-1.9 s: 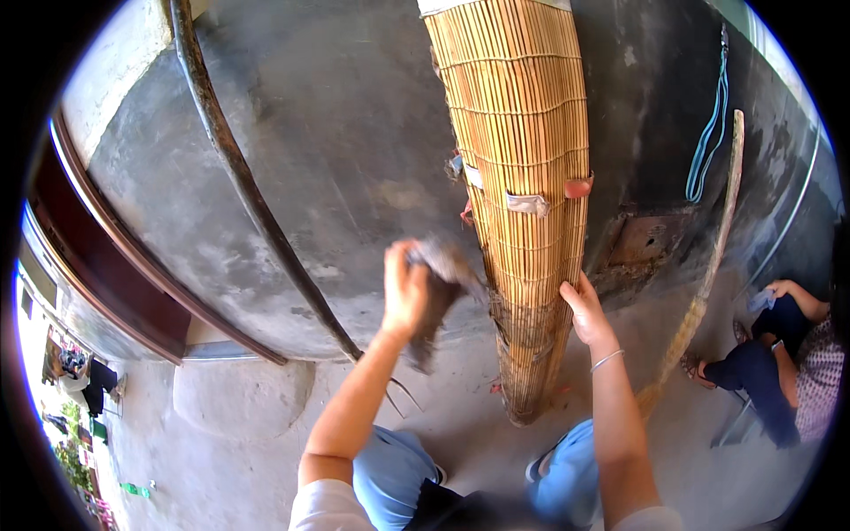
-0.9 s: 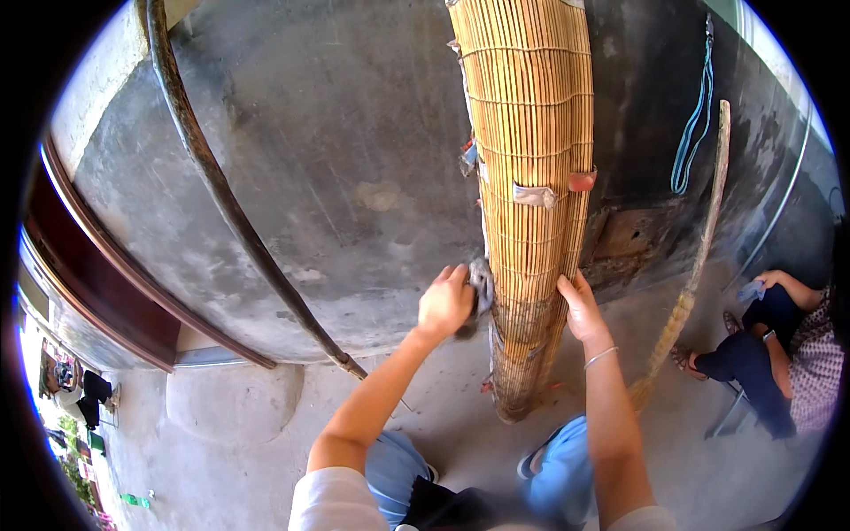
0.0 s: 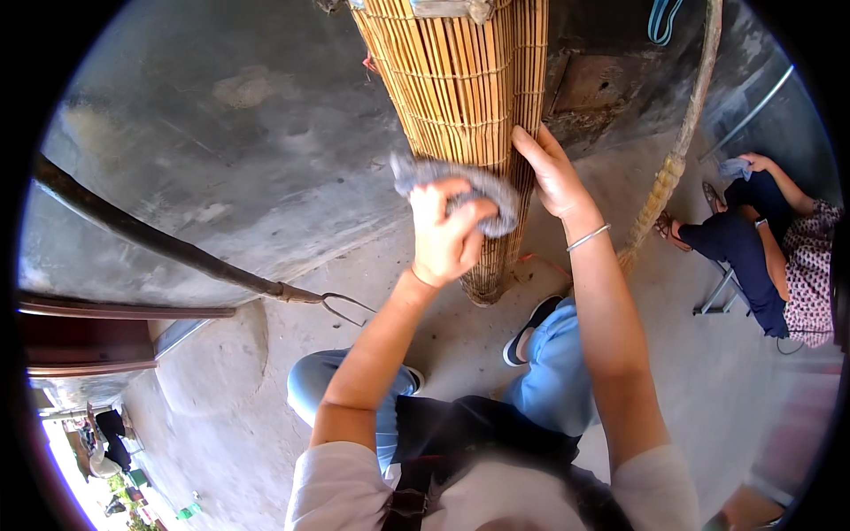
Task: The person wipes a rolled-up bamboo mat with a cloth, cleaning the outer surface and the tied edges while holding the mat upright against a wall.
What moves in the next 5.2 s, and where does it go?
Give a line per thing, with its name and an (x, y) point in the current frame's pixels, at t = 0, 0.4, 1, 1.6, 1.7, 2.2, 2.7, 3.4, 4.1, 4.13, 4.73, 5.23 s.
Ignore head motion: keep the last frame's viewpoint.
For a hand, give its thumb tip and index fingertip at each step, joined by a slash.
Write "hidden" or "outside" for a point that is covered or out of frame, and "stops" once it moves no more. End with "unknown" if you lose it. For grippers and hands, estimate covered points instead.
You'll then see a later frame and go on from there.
grey cleaning cloth: (458, 186) (463, 259) (417, 121) (416, 259) (405, 219) (455, 239) (445, 292) (466, 265) (439, 270) (438, 269) (519, 207) (486, 199)
rolled-up bamboo mat: (465, 100) (470, 115) (481, 126) (474, 158) (478, 162) (474, 158) (475, 164) (476, 167) (464, 119) (464, 119) (464, 119) (468, 126)
left hand: (475, 203)/(492, 190) (456, 274)/(472, 264) (425, 176)/(415, 143) (405, 252)/(393, 239) (394, 224)/(383, 210) (484, 267)/(497, 255) (437, 296)/(444, 285) (477, 289)/(487, 273) (430, 276)/(421, 260) (431, 274)/(422, 257) (435, 255)/(441, 212) (439, 251)/(434, 199)
right hand: (515, 125)/(507, 106) (517, 128)/(509, 106) (519, 125)/(508, 102) (523, 122)/(510, 100) (532, 120)/(519, 100) (525, 124)/(513, 104) (518, 127)/(508, 100) (527, 125)/(516, 104) (528, 180)/(529, 188) (523, 192)/(525, 200) (553, 164)/(573, 132) (488, 194)/(474, 172)

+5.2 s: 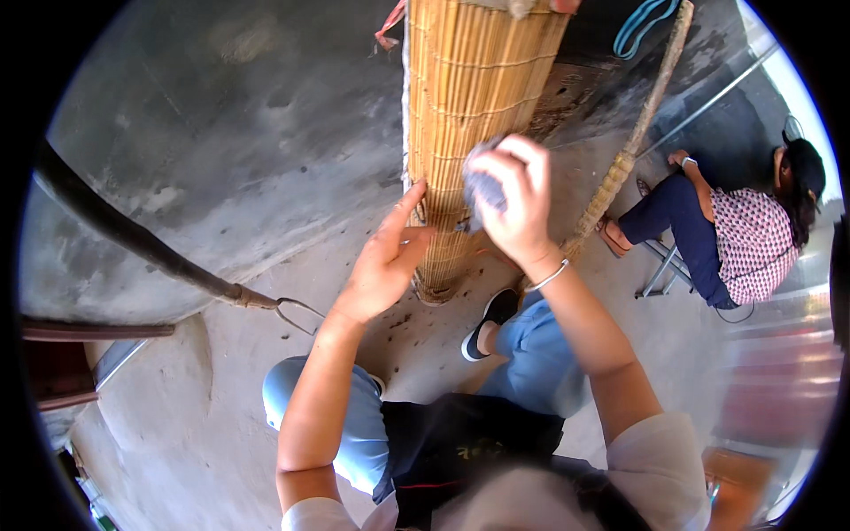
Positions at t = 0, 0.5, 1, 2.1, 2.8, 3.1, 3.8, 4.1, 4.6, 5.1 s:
grey cleaning cloth: (483, 183) (543, 136) (480, 210) (497, 129) (507, 163) (507, 142) (499, 178) (494, 119) (466, 234) (475, 187)
rolled-up bamboo mat: (467, 113) (463, 112) (471, 106) (463, 88) (463, 88) (463, 88) (405, 33) (400, 32) (403, 35) (432, 45)
left hand: (426, 238)/(420, 185) (423, 252)/(423, 201) (413, 229)/(418, 193) (559, 382)/(494, 205) (639, 478)/(667, 385) (524, 280)/(514, 204) (404, 198)/(394, 171) (408, 204)/(396, 177) (422, 200)/(405, 166) (418, 193)/(399, 161)
right hand: (480, 180)/(479, 155) (549, 101)/(557, 76) (446, 246)/(432, 240) (483, 126)/(509, 108) (503, 139)/(530, 129) (500, 139)/(521, 133) (491, 173)/(515, 150) (475, 125)/(508, 96) (461, 230)/(482, 207) (473, 148)/(486, 136)

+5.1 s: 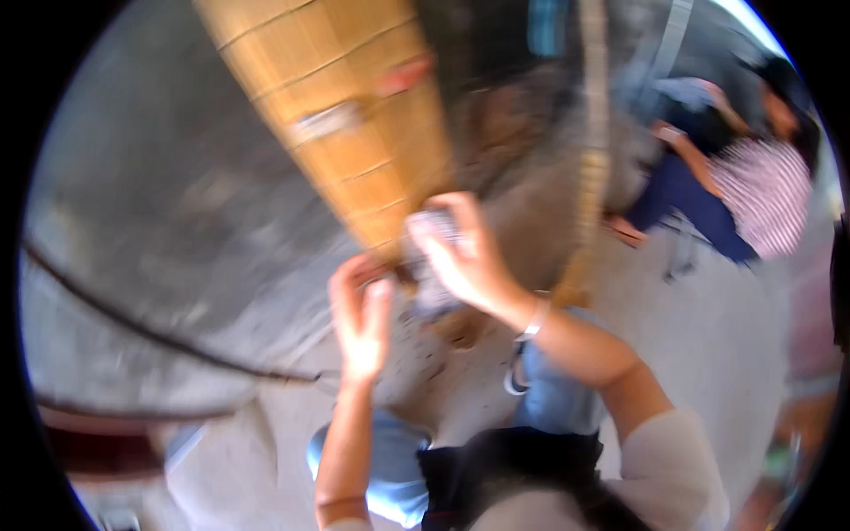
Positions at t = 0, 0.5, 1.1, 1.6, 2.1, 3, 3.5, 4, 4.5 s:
grey cleaning cloth: (432, 259) (456, 272) (410, 280) (390, 263) (441, 306) (455, 264) (469, 249) (451, 133) (478, 217)
rolled-up bamboo mat: (359, 139) (401, 180) (418, 157) (402, 186) (376, 181) (397, 164) (410, 137) stops
left hand: (384, 280)/(364, 254) (474, 318)/(409, 252) (414, 301)/(380, 264) (377, 270)/(365, 239) (419, 318)/(436, 293) (412, 290)/(440, 234) (459, 262)/(468, 245) (389, 144)/(439, 88) (436, 207)/(467, 170)
right hand: (417, 226)/(429, 208) (476, 224)/(458, 210) (507, 176)/(498, 160) (455, 199)/(453, 179) (445, 201)/(442, 187) (495, 185)/(455, 194) (519, 175)/(474, 181) (528, 175)/(486, 182) (527, 181)/(488, 185)

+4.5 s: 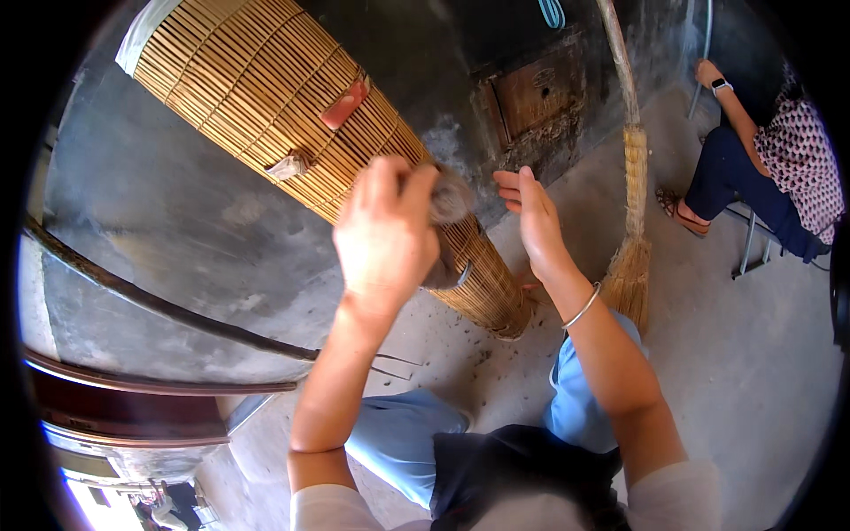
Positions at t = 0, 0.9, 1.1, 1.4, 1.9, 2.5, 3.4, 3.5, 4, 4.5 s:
grey cleaning cloth: (446, 212) (432, 172) (490, 224) (519, 319) (394, 273) (487, 337) (433, 305) (424, 302) (303, 162) (450, 267)
rolled-up bamboo mat: (343, 153) (343, 153) (343, 153) (343, 153) (343, 153) (360, 234) (405, 182) (399, 185) (383, 187) (393, 170)
left hand: (404, 207)/(428, 169) (406, 138)/(404, 129) (474, 222)/(470, 219) (514, 300)/(514, 293) (378, 296)/(379, 263) (476, 342)/(478, 324) (431, 316)/(421, 303) (421, 312)/(410, 300) (306, 190)/(279, 165) (430, 278)/(436, 256)
right hand: (527, 165)/(498, 171) (517, 165)/(491, 173) (524, 161)/(498, 169) (549, 149)/(519, 154) (529, 159)/(500, 167) (468, 182)/(470, 180) (486, 171)/(489, 139) (481, 178)/(486, 139) (471, 193)/(485, 151) (481, 187)/(488, 148)

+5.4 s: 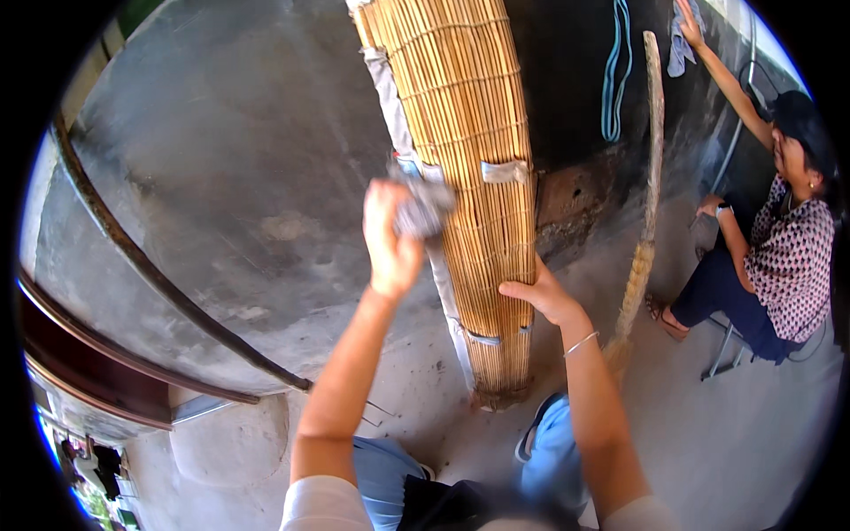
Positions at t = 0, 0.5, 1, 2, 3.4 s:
grey cleaning cloth: (422, 210) (424, 287) (490, 286) (379, 367) (401, 392)
rolled-up bamboo mat: (471, 199) (470, 206) (474, 208) (483, 302) (347, 260)
left hand: (412, 226)/(413, 196) (397, 291)/(398, 261) (476, 293)/(493, 283) (364, 360)/(362, 339) (383, 370)/(379, 325)
right hand: (499, 284)/(507, 238) (499, 284)/(511, 233) (512, 262)/(506, 234) (492, 268)/(498, 241) (391, 353)/(426, 274)

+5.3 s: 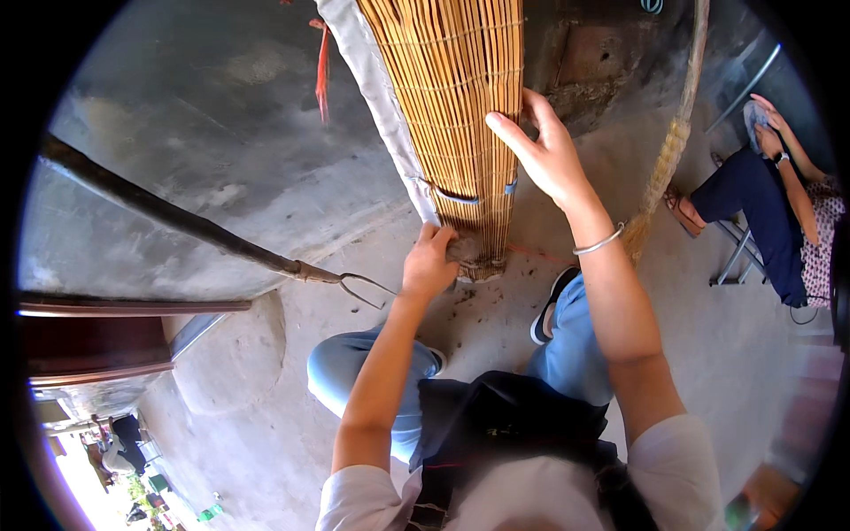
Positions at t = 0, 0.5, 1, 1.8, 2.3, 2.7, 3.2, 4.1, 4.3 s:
grey cleaning cloth: (461, 247) (461, 230) (495, 35) (446, 49) (432, 201) outside (471, 161) (542, 54) (492, 68)
rolled-up bamboo mat: (445, 106) (450, 64) (458, 86) (456, 123) (456, 62) (448, 41) (467, 29) (468, 32) (409, 50)
left hand: (451, 256)/(452, 233) (443, 208)/(453, 192) (402, 204)/(406, 180) (380, 208)/(397, 189) (356, 193)/(375, 173) (361, 195)/(377, 179) (349, 206)/(365, 187) (451, 187)/(403, 144) (431, 185)/(366, 156)
right hand: (493, 112)/(508, 88) (459, 248)/(456, 176) (509, 52)/(491, 11) (457, 63)/(408, 10) (445, 217)/(426, 206) unknown

